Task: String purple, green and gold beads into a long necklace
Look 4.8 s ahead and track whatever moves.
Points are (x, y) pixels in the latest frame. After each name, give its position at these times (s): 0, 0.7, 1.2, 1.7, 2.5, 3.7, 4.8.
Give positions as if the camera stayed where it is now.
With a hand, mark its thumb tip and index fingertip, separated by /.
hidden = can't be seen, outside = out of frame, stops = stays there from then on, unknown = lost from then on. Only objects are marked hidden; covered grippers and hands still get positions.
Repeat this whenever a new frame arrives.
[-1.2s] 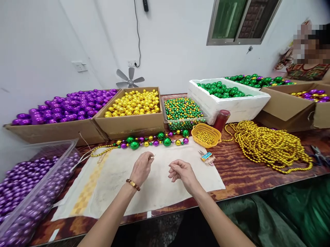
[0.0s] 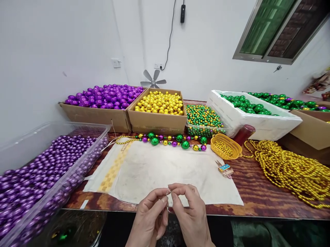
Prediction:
white thread: (168, 193) (168, 201) (169, 202) (170, 202) (172, 205) (172, 204) (191, 220)
left hand: (169, 195)/(169, 191) (167, 201)/(168, 196) (168, 200)/(170, 197) (169, 201)/(171, 197) (171, 201)/(174, 197) (172, 200)/(176, 195) (171, 200)/(178, 201)
right hand: (174, 195)/(172, 198) (174, 196)/(172, 202) (175, 197)/(172, 202) (176, 197)/(173, 202) (177, 196)/(173, 197) (177, 196)/(173, 193) (176, 183)/(177, 192)

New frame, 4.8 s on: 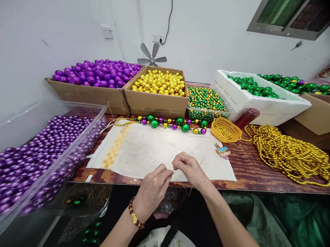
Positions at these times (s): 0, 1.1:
left hand: (170, 176)/(176, 177) (171, 170)/(178, 169)

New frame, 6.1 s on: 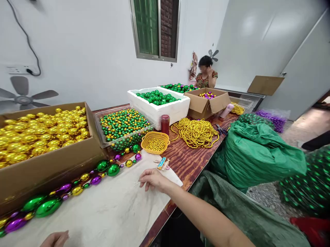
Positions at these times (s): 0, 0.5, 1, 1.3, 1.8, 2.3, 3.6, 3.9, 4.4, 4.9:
long strand of small gold beads: (195, 132) (195, 132) (195, 132) (195, 132) (195, 132) (197, 131) (180, 148) (181, 161) (183, 165) (170, 177)
long thin beading needle: (135, 183) (137, 179) (139, 176) stops
right hand: (139, 178)/(140, 180) (161, 162)/(161, 164) (147, 170)/(149, 170) (168, 153)/(169, 152) (168, 143)/(170, 142) (170, 145)/(170, 143) (192, 166)/(193, 171) (196, 176)/(194, 181) (189, 195)/(187, 202) (120, 232)/(123, 230)

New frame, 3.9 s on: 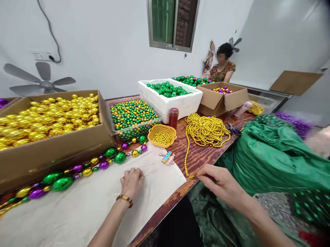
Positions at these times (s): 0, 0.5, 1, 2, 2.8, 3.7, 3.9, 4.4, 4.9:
long strand of small gold beads: (187, 158) (190, 164) (175, 175) (159, 192) (154, 200) (167, 174) stops
left hand: (142, 176)/(143, 178) (134, 175)/(134, 172) (120, 191)/(122, 190) (142, 195)/(147, 198) (151, 195)/(153, 200) (150, 190)/(150, 191) (152, 189)/(150, 192) (147, 190)/(148, 193) (143, 192)/(144, 194)
right hand: (203, 176)/(201, 181) (197, 201)/(193, 208) (121, 221)/(124, 219) (163, 169)/(161, 175) (159, 189)/(155, 194) (153, 191)/(146, 187) (153, 193)/(145, 190) (150, 191)/(147, 189) (150, 190)/(148, 196)

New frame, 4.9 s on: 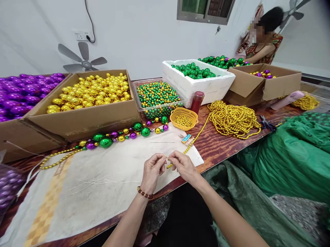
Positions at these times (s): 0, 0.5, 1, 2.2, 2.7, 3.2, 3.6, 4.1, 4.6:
long strand of small gold beads: (188, 148) (189, 147) (175, 163) (189, 148) (174, 162) (177, 166) (178, 166) (175, 167) (192, 148)
left hand: (166, 158)/(166, 160) (169, 160)/(169, 163) (168, 160)/(168, 162) (169, 157)/(170, 162) (171, 159)/(171, 164) (174, 158)/(178, 160) (174, 162)/(175, 169) (163, 155)/(166, 157) (154, 140)/(157, 141)
right hand: (171, 158)/(169, 162) (171, 156)/(170, 160) (175, 154)/(171, 153) (172, 158)/(171, 160) (182, 150)/(182, 153) (180, 151)/(180, 155) (182, 152)/(181, 156) (175, 152)/(171, 150) (166, 152)/(160, 149)

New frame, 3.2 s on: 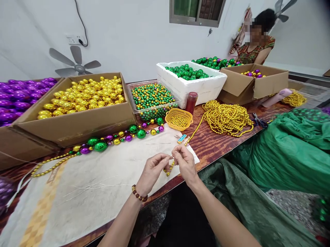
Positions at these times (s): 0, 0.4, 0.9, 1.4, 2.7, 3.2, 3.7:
long strand of small gold beads: (171, 167) (172, 167) (169, 168) (185, 148) (189, 146) (186, 148) (186, 148)
left hand: (168, 158)/(173, 160) (168, 163)/(170, 169) (157, 156)/(160, 158) (147, 141)/(150, 143) (154, 141)/(155, 144) (135, 136)/(135, 134) (159, 157)/(161, 156)
right hand: (174, 151)/(174, 155) (176, 152)/(176, 156) (169, 153)/(165, 151) (160, 153)/(154, 150) (164, 155)/(161, 161) (161, 155)/(163, 157) (162, 161)/(163, 162)

